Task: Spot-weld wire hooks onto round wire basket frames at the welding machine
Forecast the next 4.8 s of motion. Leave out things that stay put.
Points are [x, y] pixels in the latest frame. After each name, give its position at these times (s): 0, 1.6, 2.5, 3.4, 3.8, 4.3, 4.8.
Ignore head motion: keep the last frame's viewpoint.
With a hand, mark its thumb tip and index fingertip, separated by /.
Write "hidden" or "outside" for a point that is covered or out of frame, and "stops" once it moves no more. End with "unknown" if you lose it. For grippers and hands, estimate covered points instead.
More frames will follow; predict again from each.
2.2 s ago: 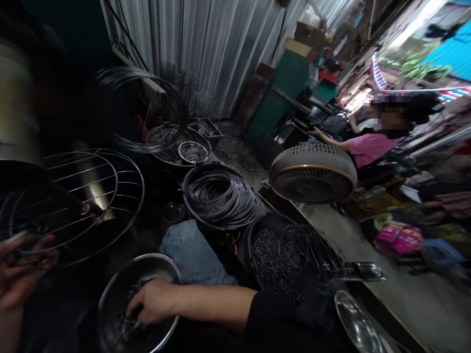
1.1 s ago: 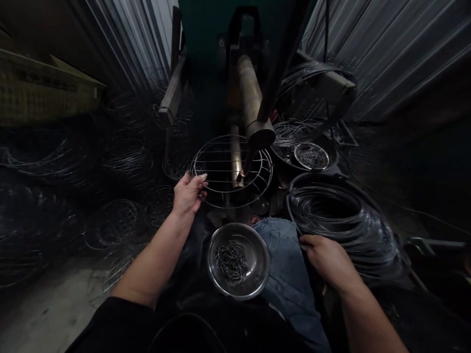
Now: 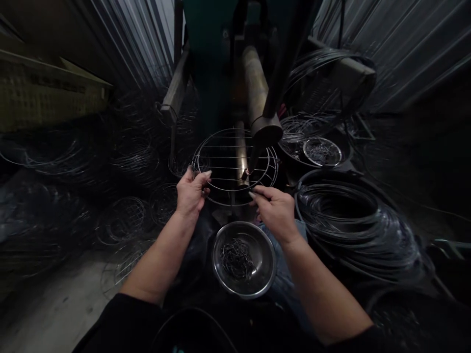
small wire hook: [249, 195] [245, 183] hidden hidden hidden hidden hidden
left hand: [212, 171]/[202, 169] [213, 160]/[205, 158] [212, 152]/[203, 148] [210, 155]/[200, 147] [213, 165]/[198, 153] stops
right hand: [251, 192]/[247, 189] [249, 186]/[248, 183] [231, 253]/[226, 251] [226, 261]/[219, 262] [248, 193]/[247, 190] [248, 189]/[249, 188] [249, 188]/[249, 187]

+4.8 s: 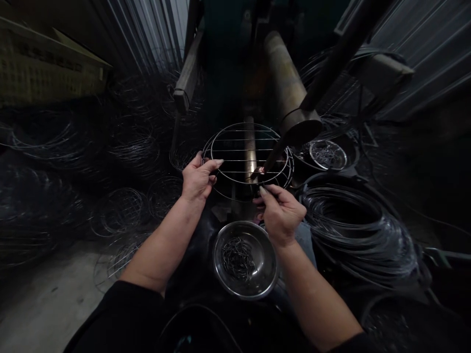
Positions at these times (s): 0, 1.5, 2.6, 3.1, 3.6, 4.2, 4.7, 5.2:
round wire basket frame: [247, 160] hidden [234, 170] [245, 168] [246, 163] [247, 158] [247, 161] [250, 160]
small wire hook: hidden hidden [296, 247] [271, 197] [259, 190] [259, 178] [258, 183] [265, 180]
right hand: [263, 188]/[261, 187] [261, 205]/[261, 196] [299, 251]/[293, 244] [275, 202]/[270, 200] [261, 191]/[261, 190] [261, 179]/[261, 179] [262, 187]/[260, 183] [265, 201]/[265, 193]

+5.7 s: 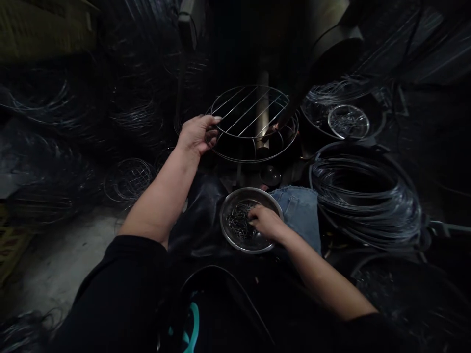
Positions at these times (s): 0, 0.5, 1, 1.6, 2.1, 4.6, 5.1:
small wire hook: hidden [250, 212] [266, 142] [270, 140] [270, 138] hidden hidden
left hand: [221, 118]/[211, 118] [219, 117]/[207, 118] [221, 118]/[207, 113] [224, 115]/[211, 106] [223, 112]/[207, 103] unknown
right hand: [252, 221]/[244, 219] [252, 211]/[245, 207] [271, 141]/[267, 139] [273, 142]/[271, 142] [273, 140]/[271, 141] [244, 227]/[239, 223] [254, 215]/[252, 209]

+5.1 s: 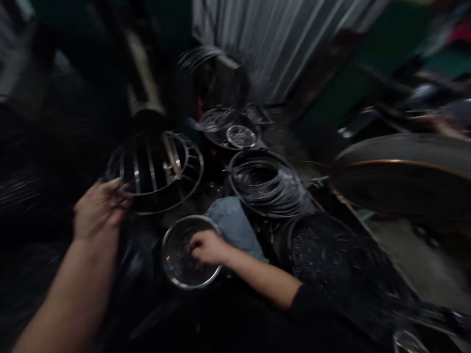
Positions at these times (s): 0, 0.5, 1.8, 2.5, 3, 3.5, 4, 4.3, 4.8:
round wire basket frame: [155, 172] [161, 172] [144, 169] [152, 164] [153, 160] [154, 161] [151, 163] [153, 166] [146, 163]
small wire hook: hidden [228, 220] [169, 191] [168, 184] [168, 179] [168, 175] hidden hidden hidden
small wire hook: hidden hidden hidden hidden hidden hidden hidden [194, 197] [167, 180]
left hand: [121, 183]/[112, 182] [121, 183]/[105, 180] [109, 178]/[99, 179] [114, 170]/[100, 165] [115, 167]/[99, 163] [117, 165]/[100, 162] [106, 159]/[99, 158] [113, 173]/[100, 167] [110, 174]/[93, 165]
right hand: [189, 248]/[189, 242] [226, 219]/[227, 216] [167, 192]/[169, 191] [168, 184]/[173, 183] [168, 180]/[173, 179] [169, 175]/[173, 176] [205, 194]/[205, 193] [194, 202]/[196, 197] [169, 182]/[167, 180]

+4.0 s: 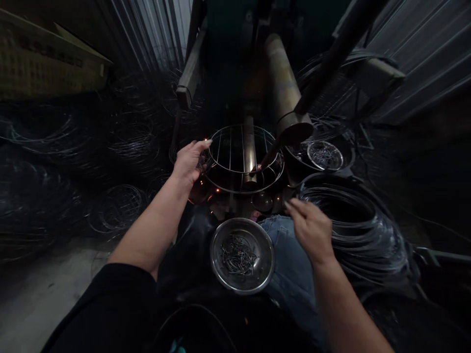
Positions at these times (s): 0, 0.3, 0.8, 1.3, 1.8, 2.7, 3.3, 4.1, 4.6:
small wire hook: hidden [275, 207] [257, 180] [257, 181] [258, 179] [258, 180] [256, 180] [264, 179] [260, 181]
left hand: [214, 145]/[204, 141] [212, 157]/[202, 149] [214, 159]/[202, 146] [216, 155]/[204, 143] [220, 152]/[207, 139] [220, 151]/[209, 141] [219, 152]/[209, 143] [214, 155]/[203, 143] [213, 155]/[204, 145]
right hand: [285, 208]/[283, 206] [276, 213]/[276, 208] [258, 184]/[255, 180] [259, 183]/[258, 182] [260, 181]/[260, 180] [260, 182]/[258, 179] [259, 183]/[259, 180] [267, 187]/[262, 182] [264, 186]/[259, 182]

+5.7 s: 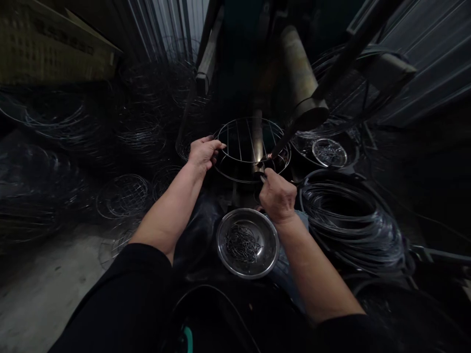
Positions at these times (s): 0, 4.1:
right hand: [267, 178]/[261, 171] [234, 256]/[234, 252]

